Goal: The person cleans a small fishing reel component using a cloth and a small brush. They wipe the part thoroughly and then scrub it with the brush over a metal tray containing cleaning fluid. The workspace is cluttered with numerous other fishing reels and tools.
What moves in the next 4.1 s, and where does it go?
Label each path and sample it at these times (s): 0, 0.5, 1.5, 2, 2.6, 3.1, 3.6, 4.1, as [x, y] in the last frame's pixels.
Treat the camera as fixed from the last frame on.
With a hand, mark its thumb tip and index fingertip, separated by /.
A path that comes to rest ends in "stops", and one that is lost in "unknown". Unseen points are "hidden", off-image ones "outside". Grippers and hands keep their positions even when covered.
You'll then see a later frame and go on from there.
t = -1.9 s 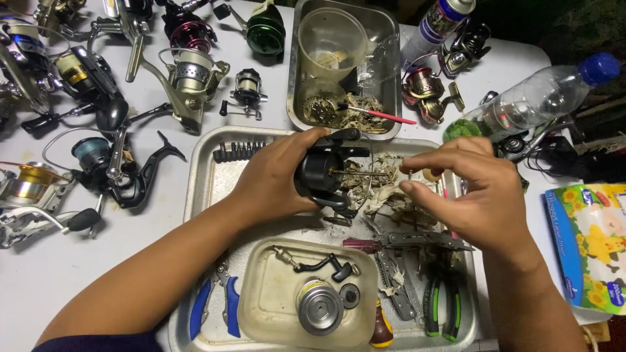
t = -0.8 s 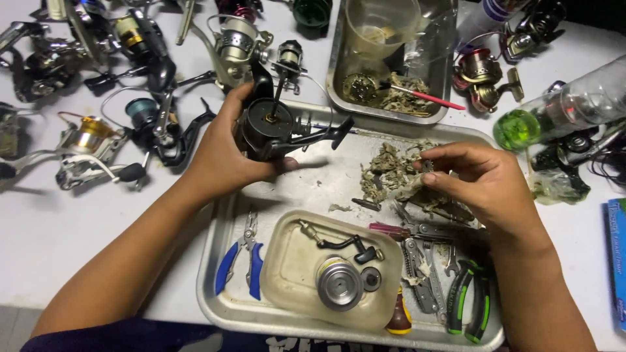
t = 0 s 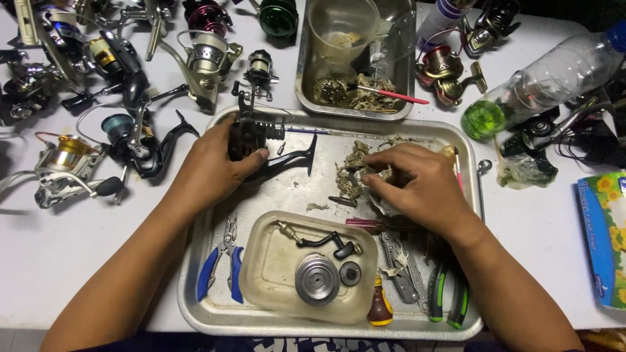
small metal gear: [365, 169] [361, 172] [349, 157] [344, 157] [343, 158] [343, 158] [346, 162] [339, 158]
stained white cloth: [389, 181] [389, 181] [389, 181] [389, 181] [389, 181] [391, 159] [362, 156] [303, 173]
left hand: [265, 152]/[236, 117] [258, 164]/[219, 102] [347, 162]/[365, 141] [339, 163]/[351, 147] [339, 168]/[349, 152] [338, 167]/[347, 151] [340, 173]/[351, 155] [337, 163]/[342, 144]
right hand: [364, 176]/[362, 161] [359, 180]/[363, 165] [351, 174]/[357, 123] [373, 171]/[372, 164] [376, 160]/[379, 156] [401, 184]/[397, 178] [374, 163]/[376, 158] [345, 164]/[340, 164]

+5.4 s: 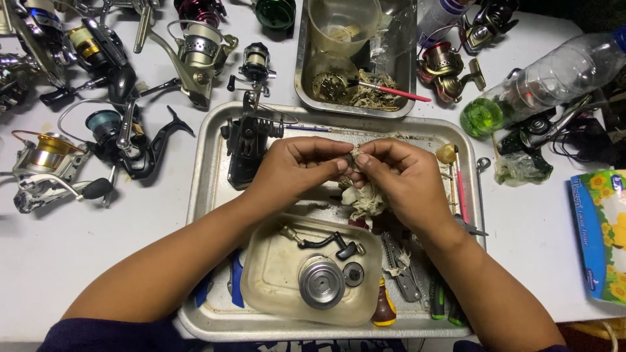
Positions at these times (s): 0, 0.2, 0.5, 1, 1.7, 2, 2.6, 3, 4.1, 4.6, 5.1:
small metal gear: [350, 158] [349, 158] [348, 158] [342, 171] [336, 187] [333, 193] stops
stained white cloth: [364, 196] [362, 192] [357, 191] [367, 203] [387, 192] [404, 187] [391, 160] [412, 159] [380, 172] [386, 176] [383, 179]
tiny thin washer: hidden hidden hidden hidden [364, 155] [375, 143] [364, 138] [369, 144] [367, 148] stops
left hand: [346, 166]/[350, 145] [345, 167]/[350, 146] [344, 169]/[347, 146] [338, 174]/[345, 163] [358, 154]/[361, 153] [368, 145]/[371, 144] [357, 139]/[364, 140] [364, 145]/[369, 142] [360, 148]/[368, 132] [364, 155]/[373, 139] [359, 150]/[367, 140]
right hand: [357, 159]/[354, 153] [353, 158]/[353, 152] [356, 158]/[351, 153] [369, 155]/[361, 159] [372, 150]/[366, 151] [379, 145]/[371, 145] [368, 146]/[367, 141] [377, 145]/[374, 142] [370, 151]/[367, 144] [373, 154]/[374, 152] [370, 153]/[367, 147]

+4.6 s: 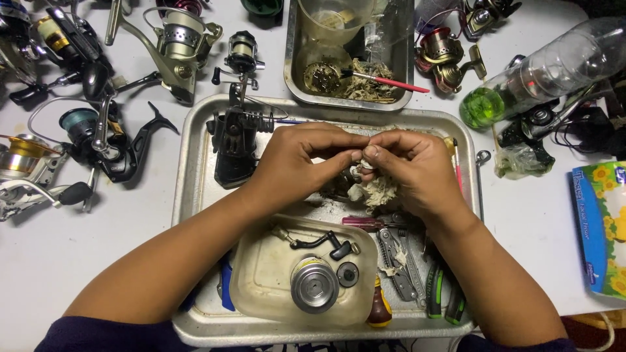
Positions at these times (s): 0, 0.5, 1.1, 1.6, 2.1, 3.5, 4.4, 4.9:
stained white cloth: [377, 188] [374, 187] [371, 181] [366, 194] [370, 196] [368, 181] [371, 173] [368, 192]

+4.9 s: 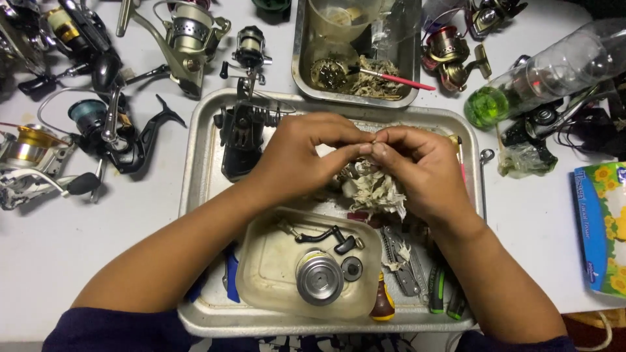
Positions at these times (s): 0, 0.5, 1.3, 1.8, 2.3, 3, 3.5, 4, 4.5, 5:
stained white cloth: [374, 188] [371, 186] [388, 140] stops
tiny thin washer: [373, 145] [374, 142] [364, 137] [363, 140] [366, 143] [316, 205] hidden hidden hidden hidden
left hand: [365, 149]/[372, 140] [372, 143]/[378, 126] [359, 136]/[362, 112] [356, 136]/[364, 115] [351, 128]/[365, 115] [302, 119]/[312, 88] [184, 163]/[198, 138] [186, 147]/[201, 128] [197, 144]/[211, 125] [274, 92]/[288, 68]
right hand: [372, 146]/[371, 146] [377, 150]/[374, 151] [366, 147]/[366, 131] [369, 143]/[367, 134] [368, 145]/[369, 138] [318, 214]/[317, 203] [274, 257]/[272, 249] [285, 257]/[275, 250] [298, 235]/[292, 232] [375, 162]/[370, 144]

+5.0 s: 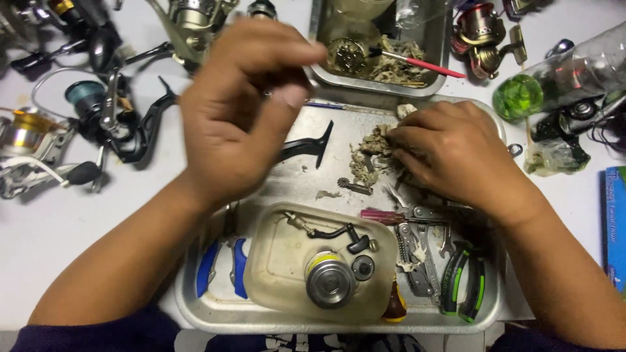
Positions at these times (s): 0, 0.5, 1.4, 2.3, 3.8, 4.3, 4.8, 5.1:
small metal gear: [343, 182] [343, 182] hidden [356, 164] outside outside outside outside
small red-handled brush: [423, 65] [423, 65] [423, 65] [423, 65] [423, 65] [412, 67] outside outside
left hand: [297, 85]/[314, 55] [191, 101]/[179, 63] [302, 217]/[316, 193] [326, 46]/[350, 28] [414, 1]/outside outside outside outside
right hand: [396, 157]/[392, 136] [388, 135]/[387, 123] [338, 191]/[356, 184] [355, 166]/[353, 159] [415, 10]/outside [420, 75]/[419, 73] outside outside

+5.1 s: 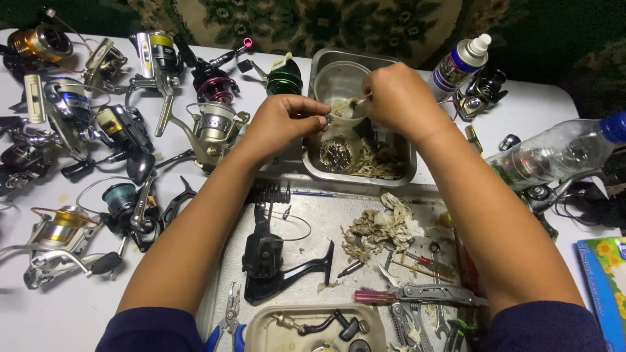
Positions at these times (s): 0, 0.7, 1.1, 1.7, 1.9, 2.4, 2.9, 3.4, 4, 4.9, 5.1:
small metal gear: [328, 118] [329, 116] [331, 118] [336, 122] [335, 123] [337, 126] stops
small red-handled brush: [366, 99] [389, 78] [381, 123] [392, 123] [386, 133] [397, 130] [381, 142] stops
left hand: [324, 122]/[330, 110] [325, 121]/[330, 112] [330, 127]/[333, 110] [333, 128]/[337, 112] [333, 126]/[337, 113] [333, 128]/[341, 110] [330, 134]/[341, 104] [332, 139]/[344, 106] [334, 141]/[346, 108] [333, 142]/[345, 104] [334, 142]/[344, 103]
right hand: [368, 101]/[368, 103] [388, 73]/[393, 74] [373, 128]/[380, 117] [390, 129]/[388, 121] [383, 139]/[382, 131] [388, 135]/[392, 128] [374, 146]/[372, 139] stops

